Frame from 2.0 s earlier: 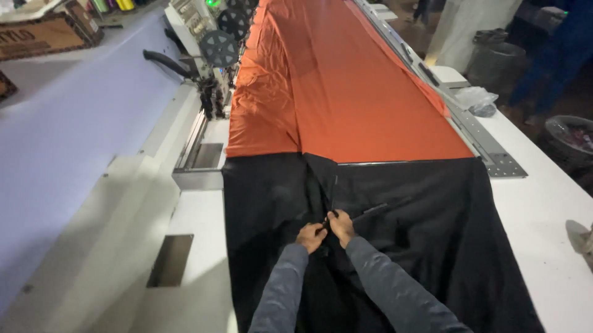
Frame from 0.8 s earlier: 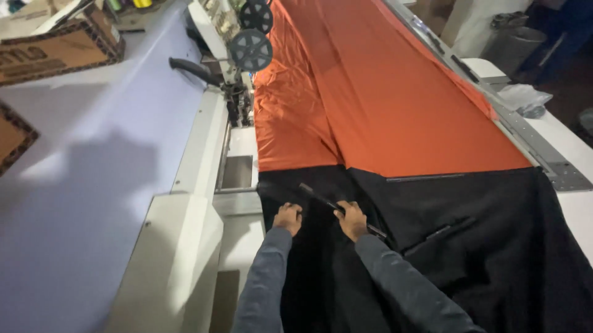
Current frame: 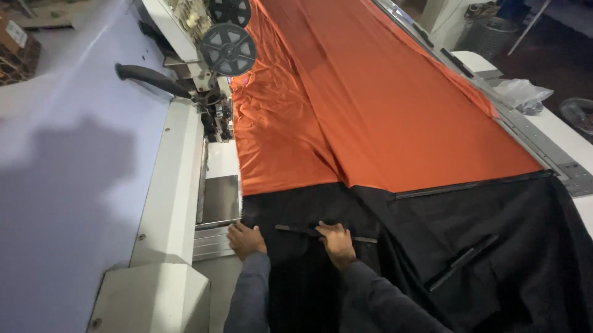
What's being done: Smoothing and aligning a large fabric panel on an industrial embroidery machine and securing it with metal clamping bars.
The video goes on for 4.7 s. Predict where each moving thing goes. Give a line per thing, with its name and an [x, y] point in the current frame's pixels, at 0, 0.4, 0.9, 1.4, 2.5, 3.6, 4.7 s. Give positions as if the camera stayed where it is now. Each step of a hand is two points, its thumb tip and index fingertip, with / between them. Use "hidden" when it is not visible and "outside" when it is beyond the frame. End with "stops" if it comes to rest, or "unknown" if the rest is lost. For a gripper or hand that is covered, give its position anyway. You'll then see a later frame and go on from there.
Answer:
dark metal clamping bar: [326, 234] [309, 242] [303, 236] [301, 241] [302, 237] [253, 218] [256, 220]
black fabric panel: [408, 259] [398, 265] [367, 274] [370, 257] [380, 230] [342, 214] [339, 207]
orange fabric panel: [371, 106] [359, 116] [345, 118] [349, 121] [351, 124] [336, 121] [342, 117]
left hand: [255, 226]/[238, 223] [227, 235]/[220, 234] [206, 244]/[187, 243] [211, 222]/[199, 225] [204, 217]/[191, 223] [199, 223]/[199, 231] [246, 196]/[235, 186]
right hand: [318, 238]/[314, 229] [305, 244]/[298, 237] [296, 241]/[292, 231] [296, 242]/[289, 237] [303, 236]/[293, 227] [242, 217]/[243, 221] [245, 228]/[245, 218]

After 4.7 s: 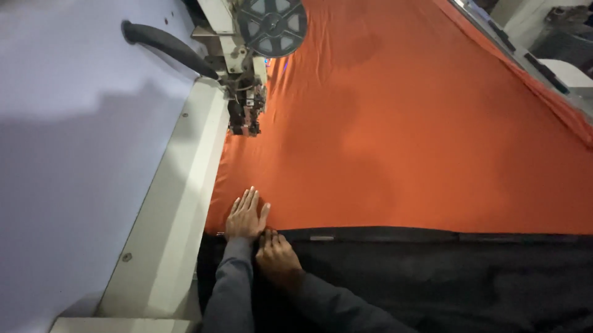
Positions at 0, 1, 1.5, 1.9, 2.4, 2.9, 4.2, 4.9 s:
dark metal clamping bar: [538, 331] [538, 331] [538, 331] [538, 331] [538, 331] [538, 331] [428, 264] [399, 241]
left hand: [267, 207]/[256, 192] [266, 197]/[240, 187] [266, 205]/[255, 193] [346, 249]/[330, 224] [444, 309]/[438, 267] outside/[506, 332] [396, 301]/[391, 268] [406, 274]/[400, 277]
right hand: [261, 249]/[263, 237] [276, 214]/[294, 193] [296, 245]/[297, 222] [432, 314]/[409, 287] outside/[468, 306] outside [435, 284]/[432, 270] [402, 246]/[386, 234]

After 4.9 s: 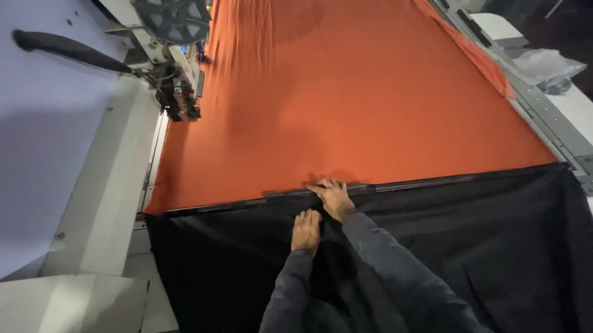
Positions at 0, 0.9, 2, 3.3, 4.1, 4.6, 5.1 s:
dark metal clamping bar: [317, 191] [317, 196] [320, 197] [334, 182] stops
left hand: [321, 216]/[319, 220] [305, 193]/[304, 184] [315, 176]/[300, 163] [315, 180]/[304, 163] [323, 201]/[313, 181] [357, 300]/[342, 269] outside
right hand: [320, 195]/[306, 186] [315, 211]/[311, 201] [323, 200]/[319, 196] [323, 176]/[340, 154] [330, 200]/[340, 177] [363, 299]/[365, 264] outside

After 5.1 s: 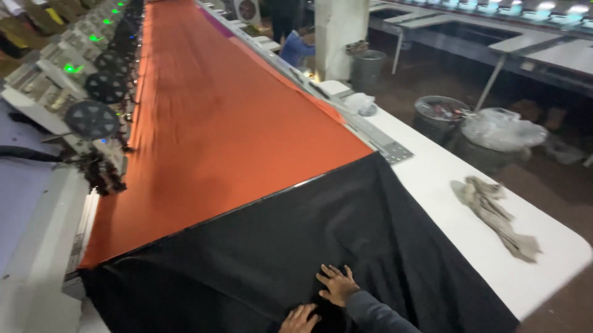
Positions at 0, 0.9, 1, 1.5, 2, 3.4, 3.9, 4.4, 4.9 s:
black fabric panel: [306, 259] [306, 262] [309, 266] [329, 256] [325, 255] [340, 231] [340, 247] [344, 251] [352, 261]
beige rag: [496, 215] [496, 215] [496, 215] [496, 215] [496, 215] [496, 215] [496, 215] [496, 215] [517, 224]
left hand: [319, 323]/[319, 318] [396, 316]/[370, 307] [415, 314]/[383, 302] [401, 238]/[396, 246] [462, 247]/[431, 242] [467, 234]/[437, 224] [436, 225]/[434, 232] [466, 214]/[460, 210] [490, 202]/[477, 197]
right hand: [318, 293]/[316, 275] [398, 282]/[393, 268] [400, 268]/[393, 253] [469, 288]/[469, 262] [457, 239]/[460, 241] [455, 211]/[448, 201] [510, 220]/[495, 214] [522, 207]/[509, 205] [548, 183]/[534, 180]

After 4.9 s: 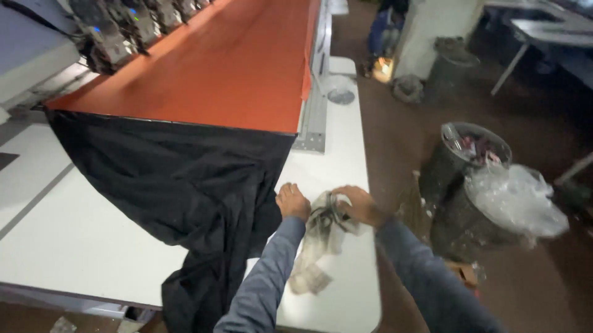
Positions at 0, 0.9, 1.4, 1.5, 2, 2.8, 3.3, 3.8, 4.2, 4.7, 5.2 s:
beige rag: [322, 236] [356, 191] [356, 191] [356, 191] hidden hidden hidden hidden hidden hidden hidden
left hand: [302, 199]/[296, 188] [311, 162]/[298, 152] [319, 128]/[303, 119] [319, 120]/[304, 112] [307, 89]/[294, 85] [305, 52]/[297, 51] [302, 32]/[293, 32] [307, 10]/[300, 16] [306, 3]/[299, 7] outside outside
right hand: [336, 199]/[331, 191] [346, 147]/[337, 140] [335, 110]/[324, 102] [336, 103]/[325, 96] [321, 71]/[312, 66] [310, 40]/[302, 38] [307, 24]/[300, 22] [313, 9]/[307, 6] outside outside outside

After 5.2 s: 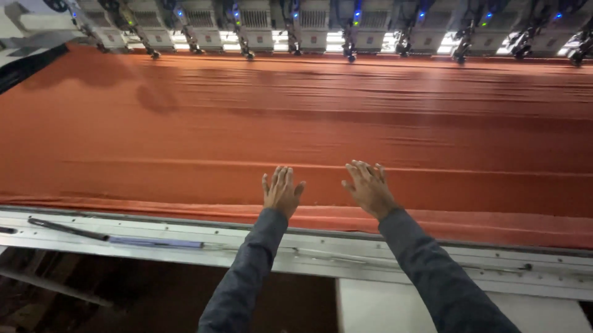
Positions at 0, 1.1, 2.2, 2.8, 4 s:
left hand: [305, 181]/[291, 170] [508, 192]/[479, 176] outside outside outside
right hand: [341, 181]/[345, 165] [550, 195]/[548, 182] outside outside outside

